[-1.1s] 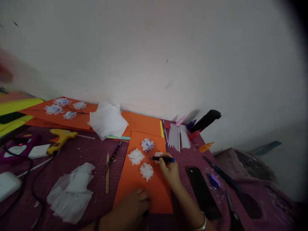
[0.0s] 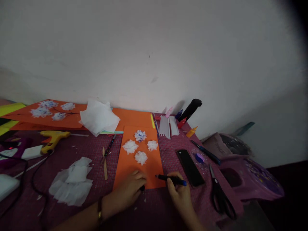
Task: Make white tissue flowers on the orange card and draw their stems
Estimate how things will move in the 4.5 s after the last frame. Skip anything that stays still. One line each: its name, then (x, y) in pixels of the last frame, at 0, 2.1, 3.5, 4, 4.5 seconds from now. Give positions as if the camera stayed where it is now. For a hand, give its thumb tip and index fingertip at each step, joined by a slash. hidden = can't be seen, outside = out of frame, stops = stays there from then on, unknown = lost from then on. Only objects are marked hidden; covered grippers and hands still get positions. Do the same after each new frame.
black marker pen: (171, 179) (157, 164) (152, 191) (145, 171) (144, 172)
black marker cap: (142, 188) hidden (129, 207) (129, 182) hidden
black marker cap with blue end: (182, 183) hidden hidden (157, 162) (155, 159)
right hand: (169, 179)/(167, 179) (162, 160)/(159, 161) (154, 190)/(151, 185) (147, 171)/(144, 169) (148, 169)/(145, 171)

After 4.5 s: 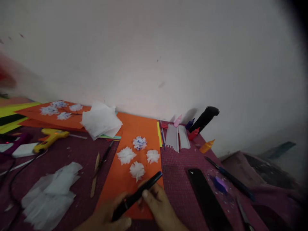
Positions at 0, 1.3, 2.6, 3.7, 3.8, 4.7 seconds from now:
black marker pen: (140, 193) (145, 200) outside (155, 149) (153, 149) (153, 151)
black marker cap: hidden hidden (93, 201) (148, 211) stops
black marker cap with blue end: (157, 176) hidden hidden (166, 146) (163, 147) (162, 150)
right hand: (145, 190)/(142, 192) (148, 190)/(143, 195) outside (146, 149)/(147, 151) (146, 149)/(147, 151) (146, 152)/(144, 152)

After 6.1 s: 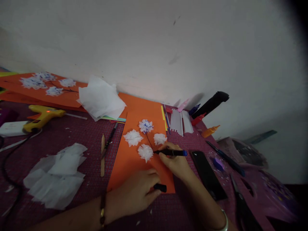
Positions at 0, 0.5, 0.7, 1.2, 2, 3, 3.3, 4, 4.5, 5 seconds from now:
black marker pen: (170, 152) (172, 163) (173, 169) (171, 180) (165, 203) (172, 170) (168, 175) (171, 180) (167, 183) (169, 177)
black marker cap: (161, 187) (164, 210) (164, 213) outside (129, 157) (135, 166) stops
black marker cap with blue end: (182, 153) (185, 166) (186, 173) (185, 185) (180, 213) (190, 163) (184, 170) (189, 177) (183, 178) (185, 173)
left hand: (161, 192)/(162, 192) (160, 212)/(158, 208) (161, 217)/(158, 212) outside (130, 160)/(129, 164) (136, 170)/(138, 170) (136, 170)/(141, 167) (136, 170)/(139, 167) (136, 170)/(138, 169) (136, 170)/(138, 170)
right hand: (162, 154)/(160, 153) (164, 163)/(161, 164) (163, 169)/(161, 169) (162, 179)/(159, 180) (155, 198)/(150, 200) (165, 171)/(164, 171) (160, 179)/(160, 176) (163, 181)/(161, 181) (158, 187)/(158, 188) (160, 181)/(160, 182)

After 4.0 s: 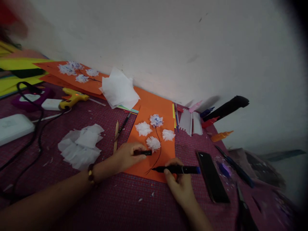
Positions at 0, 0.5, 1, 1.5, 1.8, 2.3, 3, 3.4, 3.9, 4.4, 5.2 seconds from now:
black marker pen: (175, 169) (171, 172) (173, 168) (185, 159) (201, 156) (179, 132) (175, 130) (176, 130) (178, 129) (177, 129) (167, 129)
black marker cap with blue end: (193, 170) (188, 170) (189, 166) (201, 163) (221, 161) (193, 134) (187, 130) (188, 131) (191, 132) (193, 155) (193, 155)
right hand: (167, 170)/(166, 169) (162, 174)/(162, 174) (164, 169)/(165, 170) (188, 157)/(184, 157) (194, 151)/(195, 153) (175, 132)/(174, 131) (171, 132)/(170, 131) (171, 129)/(172, 130) (174, 127)/(175, 128) (177, 127)/(178, 129) (164, 128)/(163, 130)

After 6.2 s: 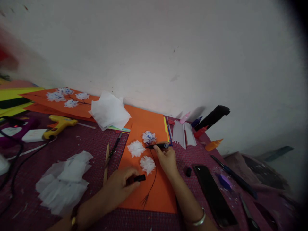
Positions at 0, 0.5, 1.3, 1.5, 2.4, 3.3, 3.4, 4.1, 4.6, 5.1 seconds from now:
black marker pen: (159, 146) (158, 147) (164, 150) (164, 152) (180, 156) (175, 162) (175, 162) (174, 163) (172, 166) (172, 166)
right hand: (156, 146)/(155, 147) (154, 147)/(154, 146) (161, 148)/(161, 153) (162, 150)/(163, 154) (180, 156)/(180, 155) (173, 162)/(172, 160) (174, 163)/(173, 160) (173, 162)/(173, 163) (171, 165)/(171, 164) (172, 166)/(171, 165)

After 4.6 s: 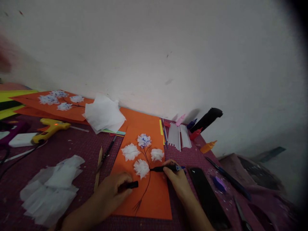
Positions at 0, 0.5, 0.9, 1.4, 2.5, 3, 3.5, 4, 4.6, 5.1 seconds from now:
black marker pen: (166, 169) (166, 169) (169, 166) (176, 164) (169, 163) (168, 164) (169, 164) (169, 162) (175, 163) (169, 162)
right hand: (165, 168)/(165, 167) (165, 169)/(165, 168) (167, 165)/(167, 165) (173, 161)/(176, 162) (168, 163)/(168, 161) (168, 163)/(167, 162) (166, 164)/(166, 162) (167, 161)/(167, 162) (173, 164)/(173, 162) (167, 162)/(167, 162)

